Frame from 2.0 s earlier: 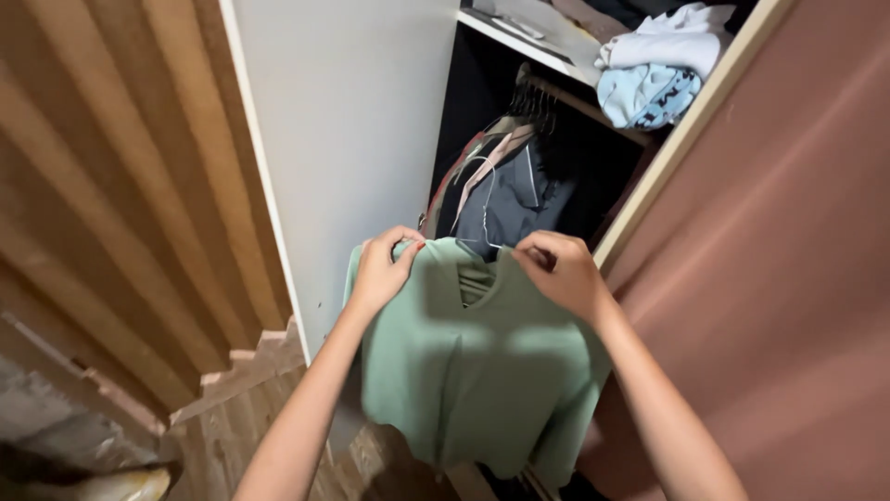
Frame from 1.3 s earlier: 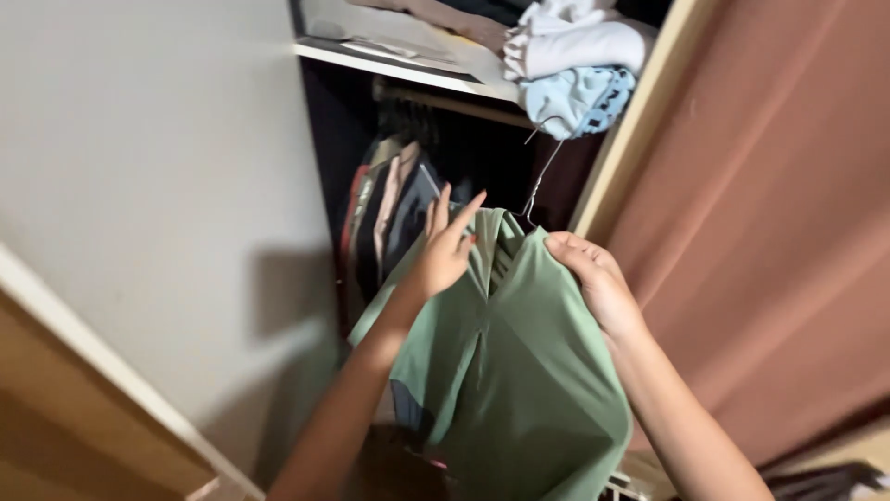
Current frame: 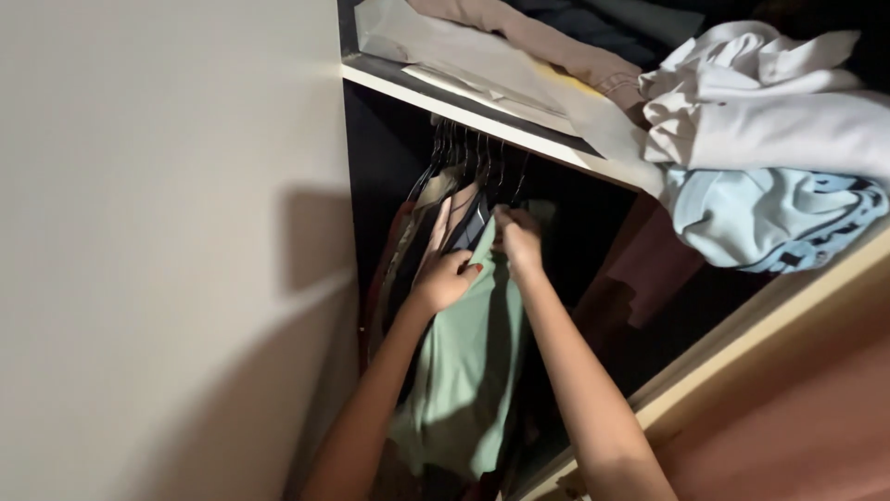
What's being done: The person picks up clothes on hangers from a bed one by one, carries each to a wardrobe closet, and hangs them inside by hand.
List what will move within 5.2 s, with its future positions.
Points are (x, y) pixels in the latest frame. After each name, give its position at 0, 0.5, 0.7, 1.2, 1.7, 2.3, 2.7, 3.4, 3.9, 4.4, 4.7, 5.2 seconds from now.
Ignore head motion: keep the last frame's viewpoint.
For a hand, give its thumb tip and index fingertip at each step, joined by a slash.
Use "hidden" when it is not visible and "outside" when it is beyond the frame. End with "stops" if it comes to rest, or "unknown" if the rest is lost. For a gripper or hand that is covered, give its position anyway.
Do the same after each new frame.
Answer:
left hand: (479, 268)/(473, 255) (487, 233)/(500, 204) (476, 234)/(489, 205) (445, 209)/(449, 179) (443, 209)/(453, 175) (468, 227)/(472, 188) (479, 280)/(486, 237) outside outside unknown
right hand: (501, 212)/(500, 214) (505, 188)/(522, 168) (498, 193)/(507, 176) (457, 186)/(449, 187) (462, 173)/(471, 158) (476, 233)/(498, 192) (487, 286)/(510, 237) outside outside unknown

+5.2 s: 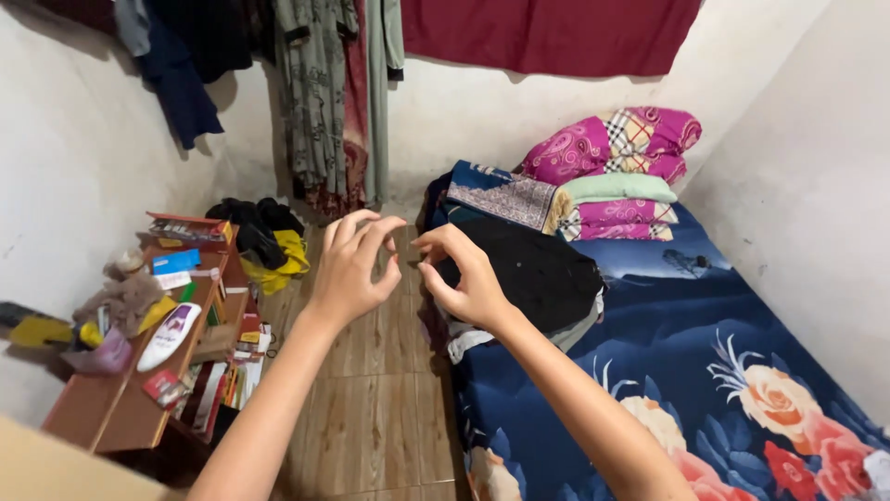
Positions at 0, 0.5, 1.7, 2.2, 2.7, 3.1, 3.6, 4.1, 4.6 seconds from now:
left hand: (393, 259)/(399, 221) (439, 202)/(449, 173) (454, 119)/(458, 112) (497, 177)/(504, 174) (488, 235)/(500, 231) (498, 260)/(513, 259) (543, 251)/(555, 246) (554, 253)/(567, 249) (555, 257)/(567, 252)
right hand: (424, 265)/(419, 241) (472, 198)/(469, 177) (486, 128)/(488, 117) (528, 195)/(533, 189) (532, 266)/(550, 256) (529, 290)/(551, 285) (551, 294)/(571, 290) (564, 292)/(586, 289) (583, 293)/(589, 299)

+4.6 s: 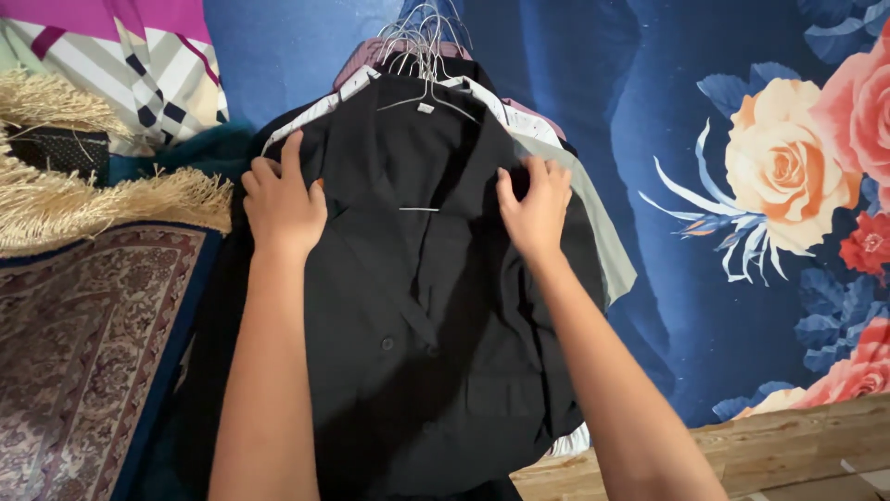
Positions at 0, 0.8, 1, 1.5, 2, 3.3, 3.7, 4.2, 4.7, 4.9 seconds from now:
black blazer on hanger: (403, 299) (412, 380) (440, 402) outside outside outside outside outside outside outside
left hand: (318, 187)/(293, 135) (378, 294)/(357, 281) (389, 400)/(368, 390) unknown
right hand: (502, 174)/(523, 163) (565, 319)/(591, 339) (626, 369)/(661, 385) outside unknown

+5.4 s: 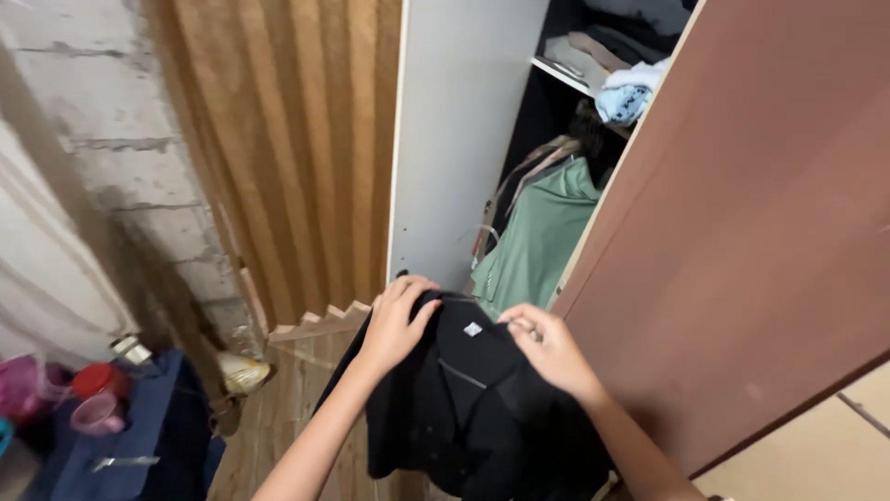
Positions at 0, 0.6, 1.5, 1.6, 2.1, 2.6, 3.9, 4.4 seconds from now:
black blazer on hanger: (473, 404) (487, 342) (511, 266) (512, 265) (536, 263) (544, 287) (546, 286) (544, 276)
left hand: (435, 308)/(433, 293) (451, 247)/(458, 230) (503, 193)/(516, 178) (508, 194)/(522, 177) (552, 179)/(568, 162) (569, 184)/(573, 173) (571, 164)/(575, 154) (572, 165)/(576, 158)
right hand: (511, 331)/(502, 330) (539, 245)/(534, 241) (537, 179)/(546, 175) (543, 177)/(552, 173) (593, 166)/(601, 165) (610, 186)/(628, 184) (587, 170)/(582, 175) (584, 160)/(607, 154)

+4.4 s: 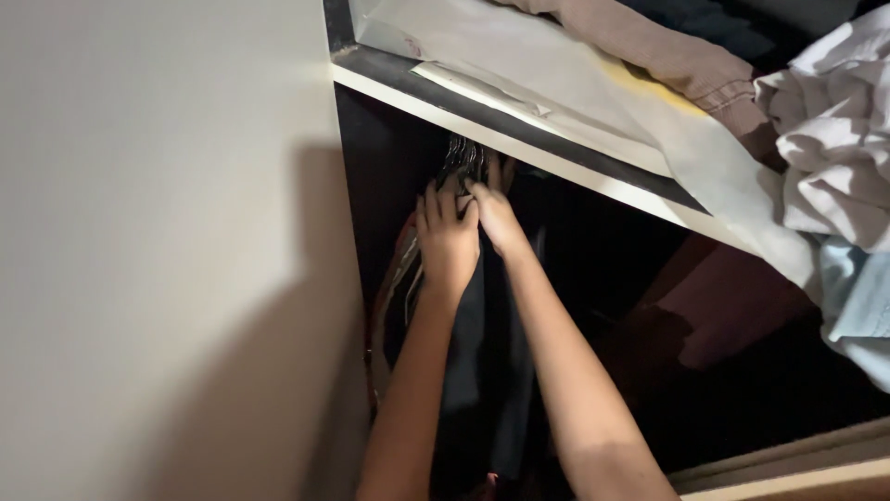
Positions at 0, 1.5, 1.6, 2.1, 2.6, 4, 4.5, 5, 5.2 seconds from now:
black blazer on hanger: (487, 369) (477, 336) (477, 336) (477, 336) hidden hidden hidden hidden hidden
left hand: (469, 213)/(469, 195) (586, 332)/(591, 312) (629, 399)/(640, 383) outside outside unknown
right hand: (470, 179)/(494, 145) (547, 448)/(544, 379) outside/(594, 481) outside outside unknown

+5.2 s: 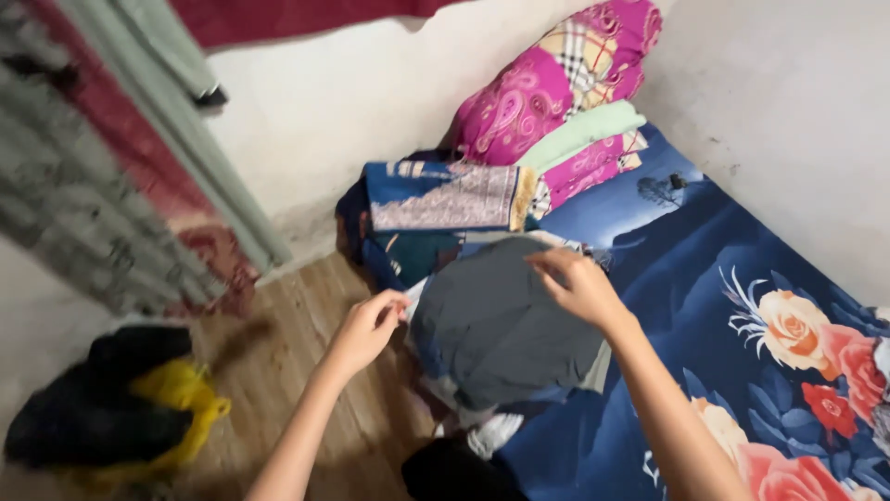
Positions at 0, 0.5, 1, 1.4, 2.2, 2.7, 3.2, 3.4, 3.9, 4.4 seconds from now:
dark grey top on hanger: (503, 323) (503, 323) (503, 323) (503, 323) (506, 332) (505, 335) (514, 322) (513, 321) (508, 325) (528, 309)
left hand: (397, 310)/(405, 303) (464, 258)/(469, 258) (481, 316)/(484, 316) (501, 285)/(511, 283) (524, 266)/(533, 258) (521, 262)/(529, 260) (539, 261)/(548, 260) (544, 260)/(551, 258) (556, 269)/(556, 268) (583, 254)/(581, 253)
right hand: (539, 273)/(529, 259) (537, 265)/(535, 235) (536, 347)/(547, 329) (552, 332)/(565, 315) (576, 318)/(595, 310) (582, 328)/(587, 324) (590, 297)/(606, 288) (589, 301)/(600, 290) (577, 308)/(585, 302) (615, 302)/(622, 305)

